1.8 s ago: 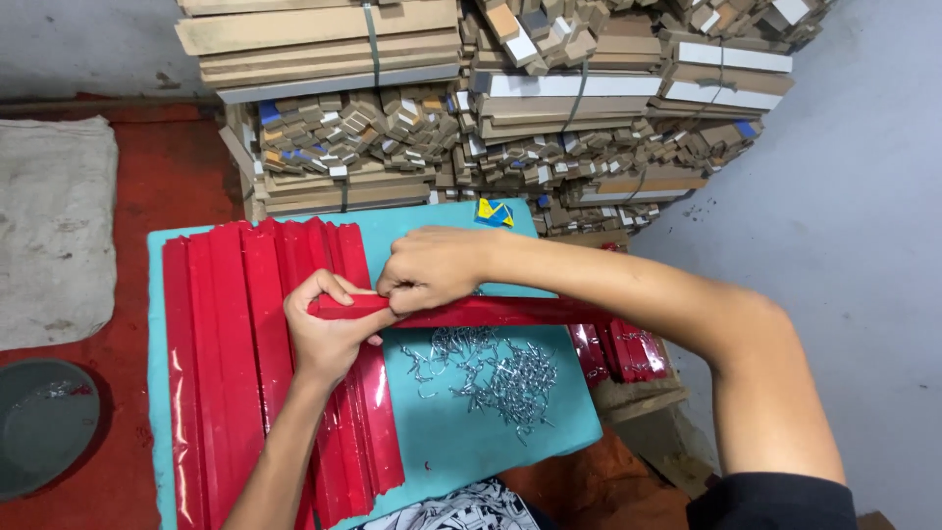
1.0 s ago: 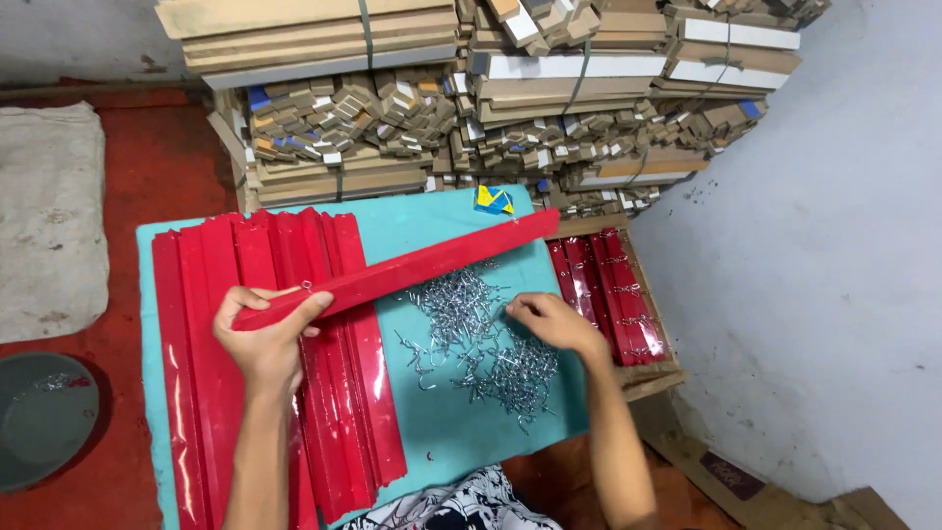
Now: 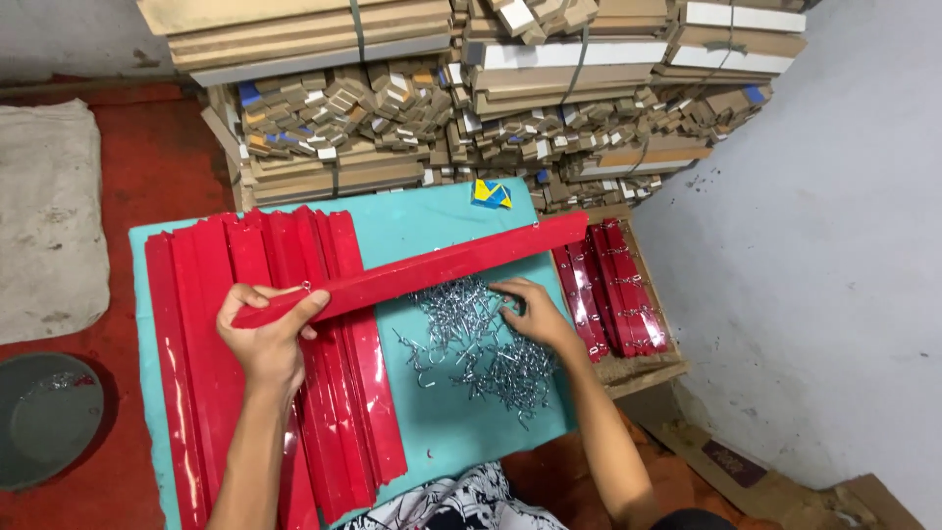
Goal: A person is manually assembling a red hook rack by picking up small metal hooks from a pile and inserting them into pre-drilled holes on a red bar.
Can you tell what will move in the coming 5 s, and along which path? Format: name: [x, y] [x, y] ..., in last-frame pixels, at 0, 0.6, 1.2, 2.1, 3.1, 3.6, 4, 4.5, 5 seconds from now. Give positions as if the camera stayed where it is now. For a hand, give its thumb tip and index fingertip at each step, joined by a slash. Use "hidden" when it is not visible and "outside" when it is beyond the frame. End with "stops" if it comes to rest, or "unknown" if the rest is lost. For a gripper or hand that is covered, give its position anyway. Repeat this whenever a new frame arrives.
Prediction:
red bar: [417, 272] [401, 262] [416, 261] [422, 280] [431, 289] [428, 281] [446, 306] [433, 294] [440, 309]
small metal screw eye: [306, 286] [293, 272] [318, 266] [332, 275] [348, 274] [354, 280] [350, 281] [347, 282] hidden
thin metal pin tool: hidden [510, 318] [492, 307] [456, 284] [363, 268] [373, 290] [375, 283] [377, 275] hidden
left hand: [319, 293]/[259, 304] [309, 281]/[244, 293] [332, 276]/[271, 287] [294, 257]/[283, 293] [309, 259]/[306, 291] [279, 261]/[314, 295] [287, 281]/[340, 306] [238, 284]/[313, 303] [288, 290]/[346, 307]
right hand: [503, 309]/[490, 286] [511, 325]/[512, 321] [457, 281]/[454, 251] [459, 295]/[453, 271] [379, 260]/[376, 260] [386, 317]/[373, 310] [306, 282]/[297, 233] [397, 280]/[386, 249] [311, 296]/[305, 260]

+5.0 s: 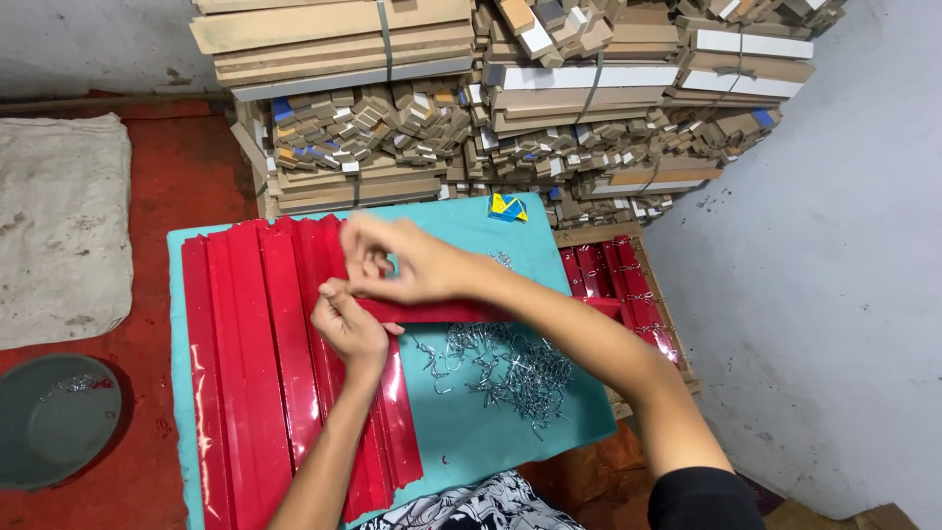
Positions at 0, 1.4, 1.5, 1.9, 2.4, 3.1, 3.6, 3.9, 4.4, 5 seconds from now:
red bar: [464, 311] [457, 273] [464, 275] [476, 290] [473, 283] [453, 270] [447, 294] [454, 299] [451, 294] [422, 291]
small metal screw eye: hidden [377, 275] hidden hidden hidden [368, 278] [380, 289] [387, 295] [370, 291] [343, 295]
thin metal pin tool: hidden [393, 278] hidden hidden hidden [379, 282] [373, 280] [370, 279] [392, 282] [470, 285]
left hand: [323, 287]/[374, 306] [295, 268]/[344, 288] [302, 268]/[344, 290] [307, 273]/[359, 292] [310, 273]/[355, 293] [284, 261]/[330, 285] [296, 299]/[359, 307] [300, 297]/[359, 309] [283, 292]/[345, 306] [254, 296]/[321, 311]
right hand: [345, 293]/[340, 259] [409, 283]/[404, 273] [393, 328]/[370, 316] [381, 234]/[395, 202] [318, 279]/[307, 267] [438, 310]/[406, 313] [313, 280]/[314, 227] [343, 255]/[351, 220] [421, 265]/[407, 269] [496, 278]/[483, 282]

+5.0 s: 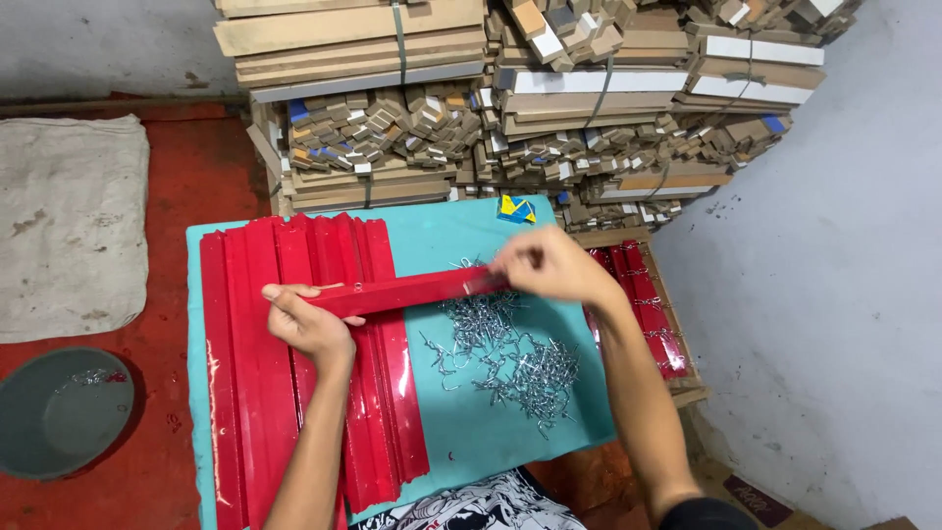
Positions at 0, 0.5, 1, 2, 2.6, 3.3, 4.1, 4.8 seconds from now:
red bar: [434, 286] [431, 271] [461, 285] [453, 355] [453, 354] [459, 345] stops
small metal screw eye: [358, 287] [334, 290] [385, 327] hidden hidden hidden hidden hidden
thin metal pin tool: [480, 281] [484, 362] [485, 363] [485, 363] [492, 359] [526, 318] [566, 270] [566, 270]
left hand: [274, 286]/[337, 302] [249, 308]/[297, 311] [325, 341]/[353, 356] [460, 318]/[431, 294] [450, 317]/[421, 299] [453, 312]/[432, 293] stops
right hand: [506, 275]/[493, 279] [498, 347]/[488, 344] [506, 253]/[503, 261] [507, 322]/[503, 329] [506, 352]/[506, 352] [534, 289]/[531, 283] [534, 301]/[522, 288] [534, 299]/[522, 298]

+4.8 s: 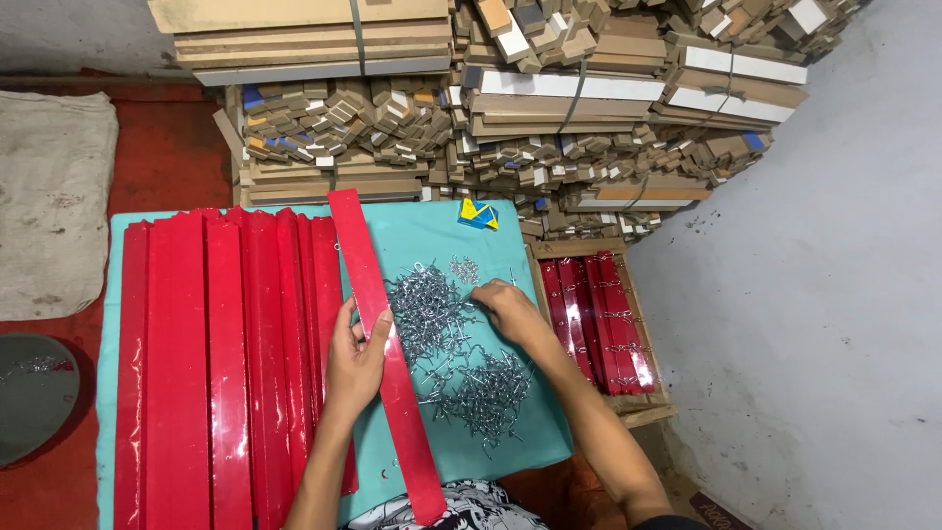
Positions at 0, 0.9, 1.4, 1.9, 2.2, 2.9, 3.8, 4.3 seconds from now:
red bar: [389, 355] [381, 356] [376, 357] [395, 354] [402, 353] [413, 354] [415, 359] [418, 362]
metal hook: hidden hidden [453, 286] [462, 246] [440, 199] [409, 177] [405, 191] [410, 201]
left hand: [383, 318]/[364, 298] [377, 317]/[360, 297] [369, 319]/[353, 299] [390, 315]/[378, 296] [401, 317]/[384, 292] [417, 322]/[387, 277] [427, 334]/[390, 286] [440, 342]/[398, 289]
right hand: [488, 310]/[474, 309] [440, 301]/[436, 288] [448, 302]/[448, 277] [460, 254]/[462, 241] [443, 199]/[450, 193] [411, 179]/[419, 167] [401, 193]/[404, 175] [410, 204]/[414, 193]

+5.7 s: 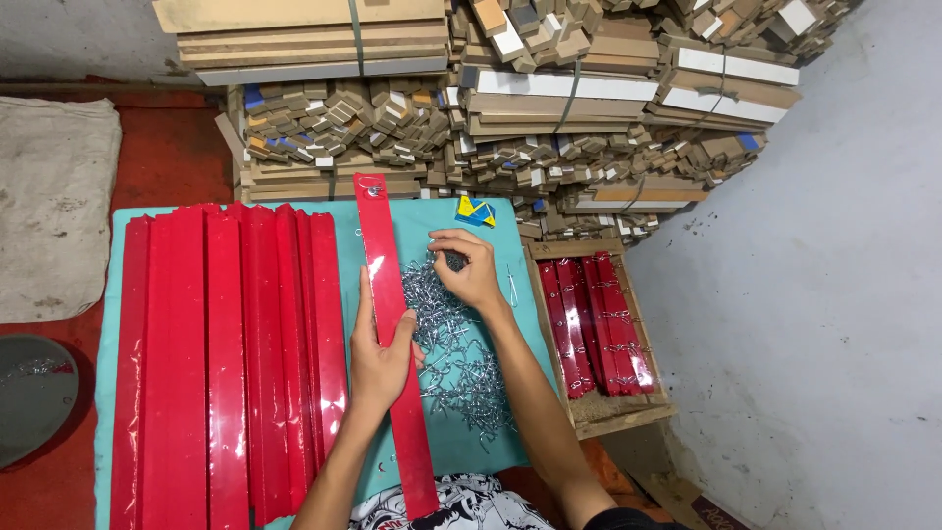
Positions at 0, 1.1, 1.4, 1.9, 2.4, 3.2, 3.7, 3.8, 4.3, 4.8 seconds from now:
metal hook: [371, 190] [365, 189] [371, 190] [356, 192] [353, 193] [346, 195] [355, 193] stops
metal hook: hidden hidden hidden [400, 262] [399, 258] [406, 259] [441, 256] [442, 260] [452, 267] [452, 265]
left hand: [408, 317]/[364, 272] [405, 318]/[359, 272] [408, 318]/[362, 271] [399, 317]/[350, 274] [396, 318]/[347, 273] [392, 318]/[342, 272] [398, 316]/[346, 269] stops
right hand: [433, 253]/[427, 250] [436, 253]/[434, 229] [412, 269]/[409, 259] [401, 264]/[396, 261] [403, 257]/[394, 252] [408, 262]/[410, 256] [449, 240]/[455, 233] [447, 244]/[448, 229] [457, 275]/[460, 232] [441, 281]/[448, 255]

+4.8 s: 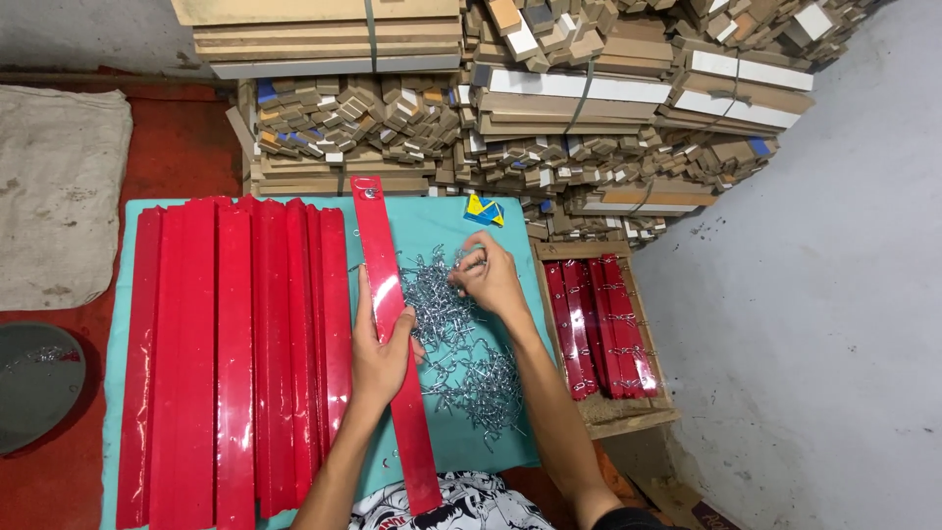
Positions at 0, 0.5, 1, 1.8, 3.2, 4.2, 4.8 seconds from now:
red bar: [395, 344] [398, 346] [405, 346] [415, 344] [391, 340] [381, 344] [398, 338]
metal hook: [368, 191] [376, 191] [389, 189] [403, 190] [361, 192] [346, 197] [377, 188]
metal hook: [461, 264] [449, 261] [423, 247] [414, 239] [373, 251] [360, 252] [386, 246]
metal hook: hidden hidden hidden hidden hidden [406, 230] [421, 291]
left hand: [408, 313]/[360, 269] [412, 315]/[364, 266] [419, 314]/[375, 267] [436, 319]/[390, 265] [408, 319]/[357, 279] [398, 318]/[348, 279] [418, 339]/[367, 288]
right hand: [449, 279]/[457, 253] [456, 267]/[445, 245] [443, 233]/[426, 243] [414, 234]/[419, 253] [432, 254]/[425, 250] [400, 240]/[408, 230] [429, 296]/[424, 285]

